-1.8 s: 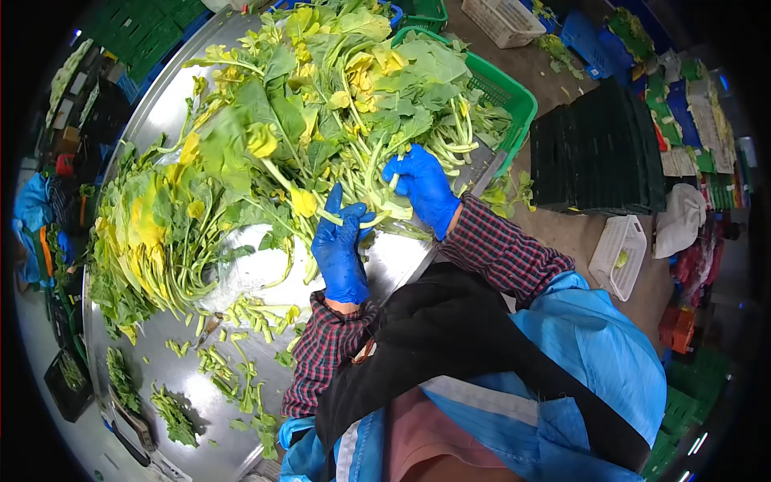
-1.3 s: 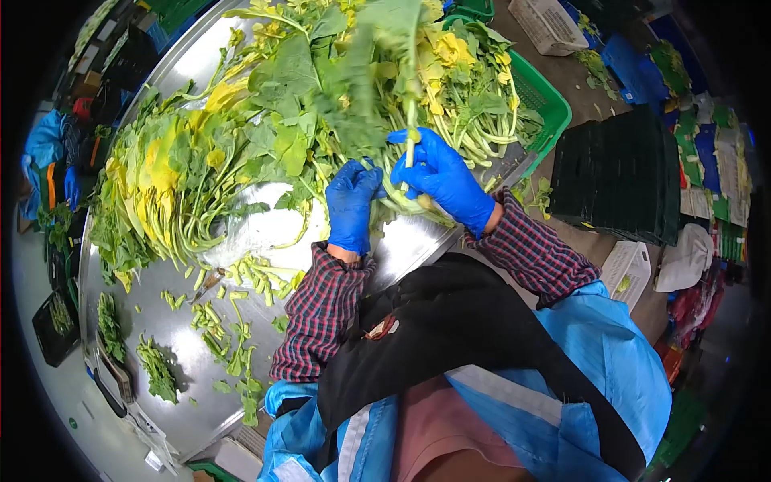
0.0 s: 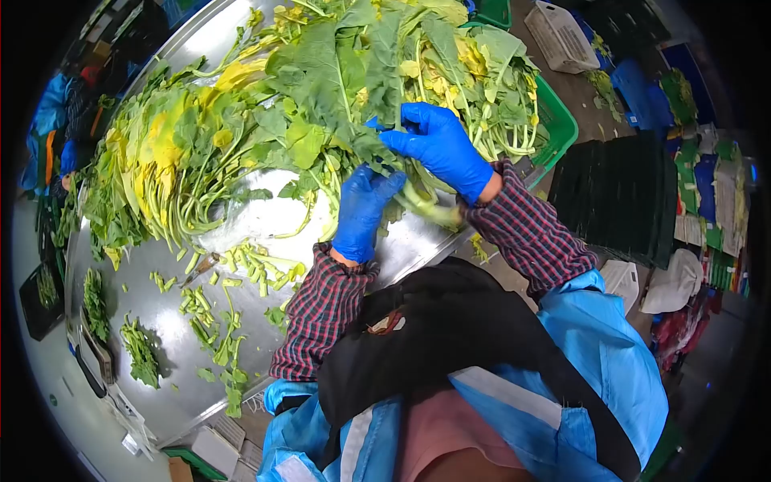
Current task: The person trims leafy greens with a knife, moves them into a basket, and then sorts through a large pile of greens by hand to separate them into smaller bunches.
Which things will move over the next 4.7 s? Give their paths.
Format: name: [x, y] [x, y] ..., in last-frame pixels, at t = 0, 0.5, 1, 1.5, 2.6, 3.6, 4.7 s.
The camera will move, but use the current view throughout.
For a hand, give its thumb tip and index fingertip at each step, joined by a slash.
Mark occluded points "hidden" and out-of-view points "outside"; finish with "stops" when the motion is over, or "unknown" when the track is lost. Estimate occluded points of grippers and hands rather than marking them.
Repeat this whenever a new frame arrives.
small bunch of leafy greens: [371, 142] [354, 141] [376, 142] [348, 121] [296, 149] [365, 156] [295, 196]
left hand: [401, 171]/[397, 155] [362, 160]/[359, 145] [398, 187]/[390, 172] [369, 160]/[361, 146] [336, 173]/[333, 154] [363, 187]/[352, 169] [302, 210]/[311, 201]
right hand: [381, 143]/[385, 128] [395, 134]/[391, 134] [432, 137]/[431, 131] [420, 217]/[413, 209] [488, 84]/[498, 75] [374, 169]/[378, 148] [375, 186]/[371, 136]

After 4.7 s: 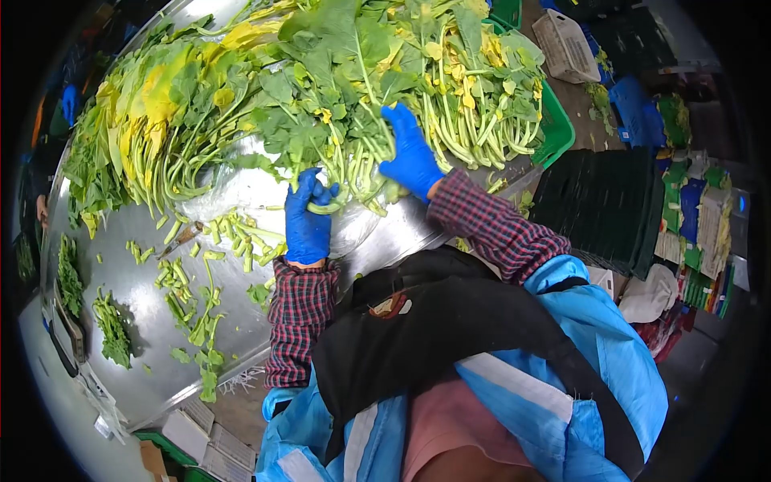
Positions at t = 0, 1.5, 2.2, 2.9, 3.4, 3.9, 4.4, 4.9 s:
small bunch of leafy greens: [301, 163] [321, 121] [309, 130] [316, 125] [304, 135] [305, 118] [316, 123] [291, 131]
left hand: [308, 179]/[317, 170] [366, 150]/[363, 144] [361, 161]/[346, 152] [364, 156]/[347, 138] [355, 155]/[347, 139] [357, 160]/[332, 140] [359, 168]/[345, 146] [349, 167]/[333, 141]
right hand: [382, 163]/[386, 111] [457, 143]/[437, 127] [403, 140]/[390, 131] [388, 137]/[377, 139] [450, 124]/[433, 124] [389, 154]/[393, 105] [363, 148]/[361, 147] [383, 147]/[380, 134]

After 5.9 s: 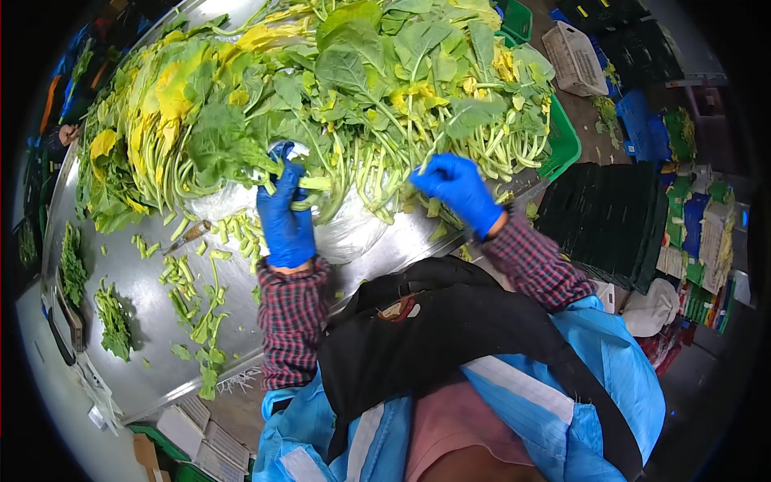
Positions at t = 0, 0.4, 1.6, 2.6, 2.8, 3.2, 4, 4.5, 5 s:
wooden-handled knife: [189, 235] [189, 235] [189, 235] [214, 294] [221, 284] [271, 251] stops
small bunch of leafy greens: [251, 159] hidden [268, 350] [253, 319] [254, 319] [241, 292] [198, 294] [192, 332] [212, 324]
left hand: [299, 170]/[297, 154] [392, 221]/[386, 189] [222, 375]/[224, 354] [209, 323]/[218, 314] [212, 323]/[221, 315] [177, 315]/[181, 296] [194, 357]/[194, 341] [187, 380]/[188, 373] [201, 371]/[201, 369]
right hand: [418, 181]/[421, 175] [389, 216]/[366, 193] [202, 282]/[193, 273] [212, 312]/[205, 301] [219, 305]/[213, 292] [194, 316]/[183, 294] [165, 292]/[168, 298] [178, 324]/[182, 321] [140, 317]/[144, 314]

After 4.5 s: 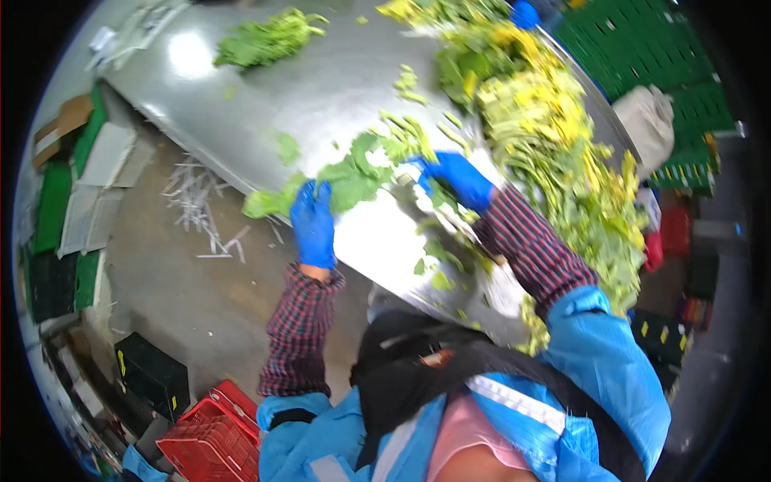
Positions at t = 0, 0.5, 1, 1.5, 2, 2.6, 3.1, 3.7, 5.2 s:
small bunch of leafy greens: [359, 172] [357, 191] [332, 200] [393, 170] [400, 171] stops
small bunch of leafy greens: hidden hidden hidden hidden hidden [570, 267] [573, 268] [591, 275] [603, 287]
heap of green and yellow leafy stalks: [596, 235] [596, 235] [596, 235] [596, 235] [618, 294] [603, 291] [600, 280] stops
left hand: [323, 184]/[321, 182] [303, 194]/[303, 192] [311, 191]/[310, 193] [413, 174]/[400, 161] [564, 278]/[584, 236] [570, 262]/[570, 256] [569, 280]/[570, 267] [569, 284]/[564, 283] [588, 305]/[591, 296]
right hand: [423, 170]/[417, 171] [375, 97]/[367, 100] [400, 157]/[397, 132] [557, 308]/[567, 293] [568, 312]/[584, 295] [598, 329]/[608, 321] [567, 294]/[562, 294] [591, 309]/[584, 305] [590, 303]/[588, 294]

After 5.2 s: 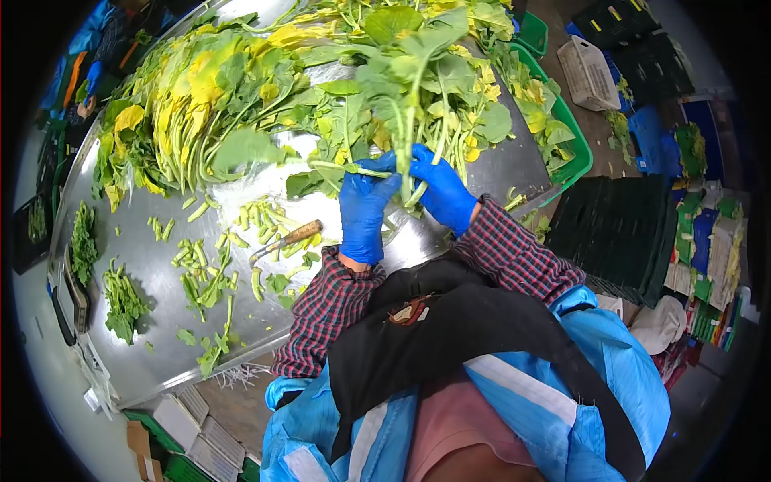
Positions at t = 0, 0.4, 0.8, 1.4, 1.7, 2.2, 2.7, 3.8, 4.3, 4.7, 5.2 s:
small bunch of leafy greens: [392, 127] [321, 163] [347, 137] [323, 135] [351, 125] [358, 142] [317, 157] [338, 181] [347, 172] [304, 195] [408, 151]
large leafy stalk with yellowing leaves: hidden hidden hidden hidden hidden hidden hidden [435, 116] [505, 114] [525, 113] [509, 111]
left hand: [391, 175]/[386, 160] [406, 188]/[389, 172] [396, 178]/[375, 176] [388, 187]/[368, 167] [389, 183]/[378, 162] [392, 176]/[392, 158] [338, 162]/[350, 145] [366, 172]/[377, 167] [378, 169]/[388, 167] [334, 189]/[342, 181] [447, 168]/[450, 165]
right hand: [403, 161]/[393, 152] [432, 125]/[426, 118] [417, 132]/[414, 127] [481, 95]/[475, 96] [485, 98]/[499, 79] [376, 163]/[380, 152] [453, 130]/[449, 126] [424, 152]/[446, 102] [527, 129]/[521, 129] [380, 151]/[360, 135] [515, 162]/[523, 161]

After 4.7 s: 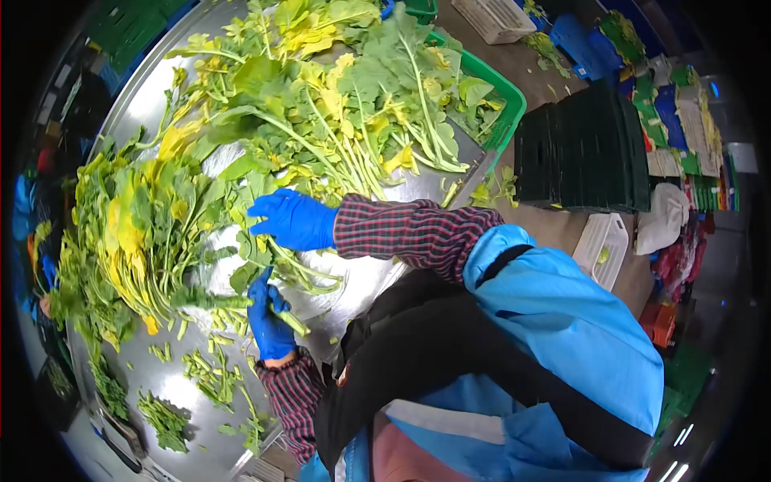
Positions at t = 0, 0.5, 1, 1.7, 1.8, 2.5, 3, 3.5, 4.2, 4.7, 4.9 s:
small bunch of leafy greens: [241, 301] [298, 227] [358, 180] [300, 182] [300, 183] [258, 241] [270, 242] [265, 231] [253, 236] [290, 234] [244, 262]
large leafy stalk with yellowing leaves: [410, 108] [400, 107] [377, 116] [327, 143] [325, 133] [243, 179] [255, 188] [258, 171] [240, 163] [288, 183] [268, 231]
left hand: [261, 285]/[268, 269] [342, 223]/[349, 213] [388, 180]/[385, 181] [344, 171]/[347, 160] [350, 182]/[349, 175] [310, 194]/[297, 173] [321, 203]/[312, 174] [315, 199]/[303, 175] [305, 199]/[298, 178] [333, 211]/[332, 202] [268, 227]/[277, 215]
right hand: [285, 226]/[260, 223] [430, 157]/[438, 151] [395, 192]/[396, 180] [385, 183]/[374, 184] [366, 205]/[361, 201] [447, 122]/[432, 115] [337, 183]/[325, 181] [335, 156]/[328, 154] [403, 112]/[406, 98] [314, 196]/[313, 192] [388, 131]/[372, 134]

